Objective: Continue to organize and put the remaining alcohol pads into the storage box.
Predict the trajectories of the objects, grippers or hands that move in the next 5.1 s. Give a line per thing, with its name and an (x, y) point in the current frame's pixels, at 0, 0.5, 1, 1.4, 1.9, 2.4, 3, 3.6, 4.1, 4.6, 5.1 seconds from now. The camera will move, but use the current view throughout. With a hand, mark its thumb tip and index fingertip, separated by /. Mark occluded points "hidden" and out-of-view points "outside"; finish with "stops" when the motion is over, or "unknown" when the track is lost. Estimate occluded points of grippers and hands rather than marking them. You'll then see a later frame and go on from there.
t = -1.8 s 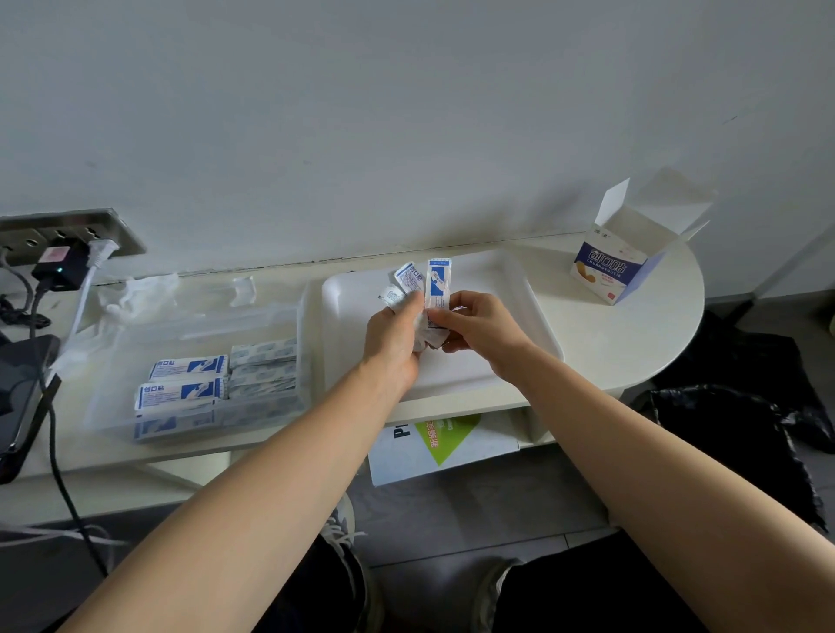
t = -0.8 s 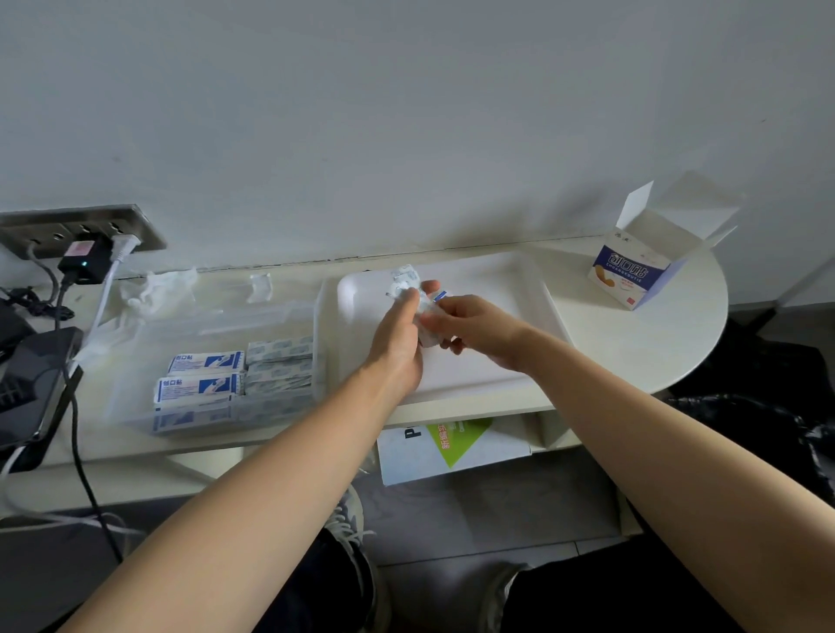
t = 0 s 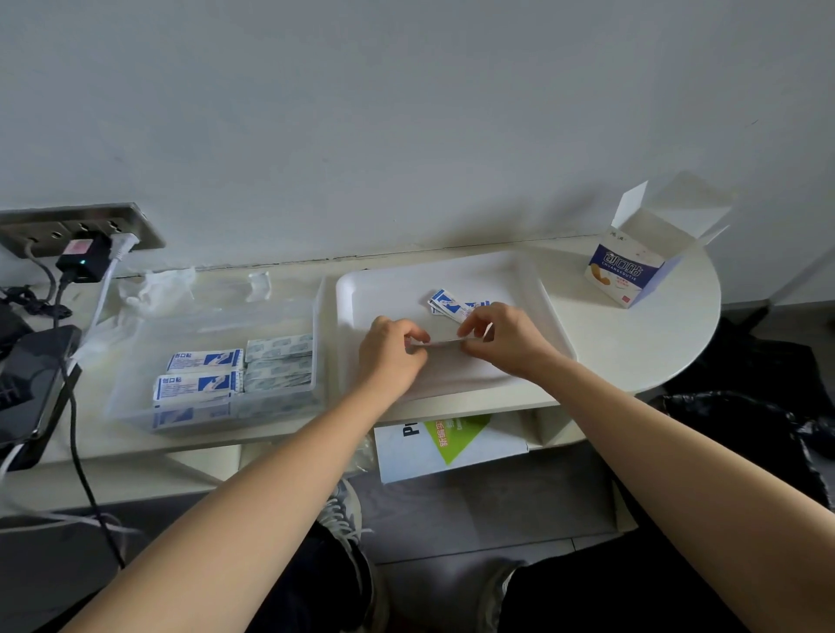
pale patterned packet stack: (442, 342) (444, 343) (442, 340) (375, 302) (331, 297) (316, 297) (308, 304) (273, 332) (290, 350) (293, 350) (280, 349)
left hand: (419, 347)/(427, 336) (420, 328)/(434, 334) (421, 344)/(430, 338) (354, 298)/(370, 300) (287, 373)/(285, 355) (274, 371)/(277, 364) (277, 381)/(278, 368) (230, 316)/(243, 300) (264, 351)/(268, 352) (275, 339)/(267, 355) (415, 315)/(421, 307)
right hand: (464, 346)/(461, 338) (461, 343)/(459, 339) (464, 343)/(458, 341) (402, 296)/(400, 294) (356, 298)/(356, 295) (343, 300)/(340, 296) (337, 303)/(332, 299) (300, 323)/(294, 323) (297, 324)/(291, 318) (347, 303)/(339, 304) (468, 322)/(472, 301)

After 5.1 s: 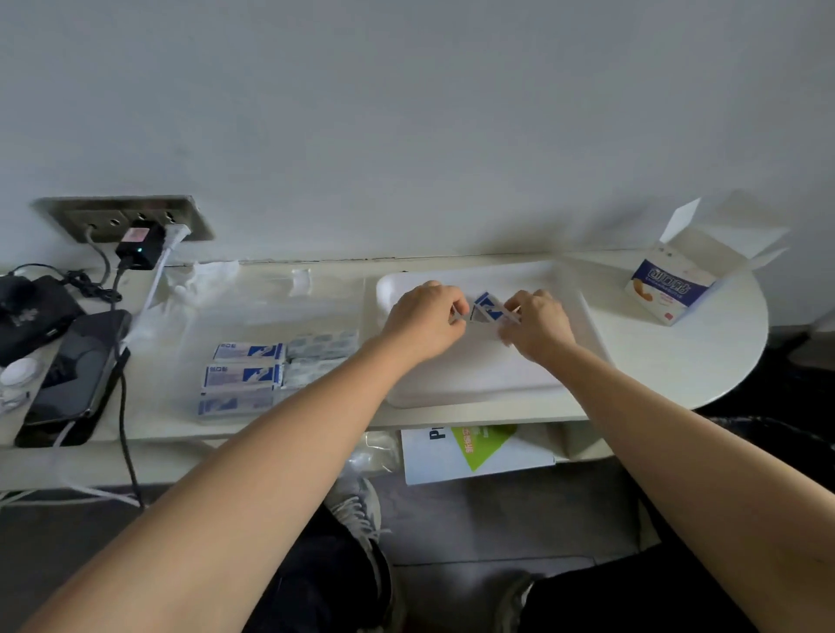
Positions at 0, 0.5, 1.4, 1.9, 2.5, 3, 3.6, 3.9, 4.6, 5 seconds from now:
blue and white packet stack: (487, 311) (497, 329) (501, 342) (498, 337) (417, 293) (280, 339) (244, 366) (252, 348) stops
clear plastic storage box with hinged lid: (267, 352) (267, 352) (267, 352) (267, 352) (267, 352) (267, 352) (267, 352) (267, 352) (285, 349) (280, 359)
left hand: (457, 320)/(463, 312) (467, 333)/(472, 314) (467, 334)/(476, 332) (474, 337)/(476, 330) (381, 282)/(382, 302) (242, 327)/(256, 346) (186, 348)/(189, 337) (186, 343)/(191, 332) (151, 333)/(181, 343) (188, 364)/(186, 373)
right hand: (506, 330)/(510, 309) (500, 342)/(497, 333) (529, 317)/(515, 300) (521, 339)/(513, 336) (448, 288)/(443, 285) (281, 333)/(281, 326) (263, 380)/(259, 373) (331, 272)/(328, 263) (377, 315)/(327, 275) (302, 397)/(278, 339)

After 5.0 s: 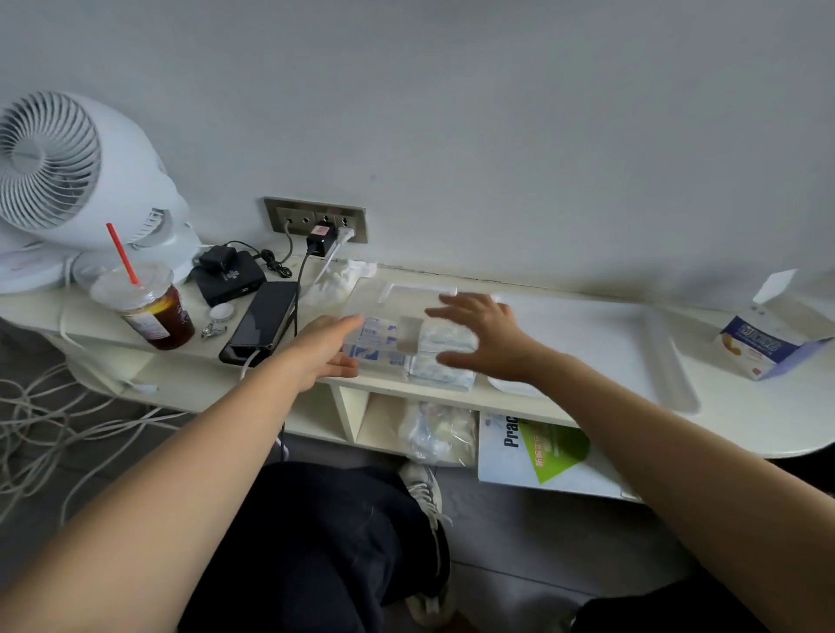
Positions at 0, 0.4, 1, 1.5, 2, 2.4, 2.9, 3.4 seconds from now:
clear plastic storage box with hinged lid: (412, 334) (413, 331) (415, 319) (411, 309) (391, 307) stops
open blue and white cardboard box: (770, 338) (770, 338) (770, 338) (770, 338) (770, 338) (736, 324) (746, 340) outside
left hand: (363, 317)/(353, 326) (383, 321)/(345, 322) (411, 327)/(410, 297) (441, 322)/(450, 295) (580, 374)/(565, 360) (636, 366)/(633, 349) (732, 349)/(730, 307) outside
right hand: (440, 356)/(428, 312) (459, 348)/(427, 307) (462, 335)/(432, 296) (539, 393)/(562, 366) (683, 359)/(699, 322) (746, 356)/(755, 344) (774, 353)/(776, 364) outside

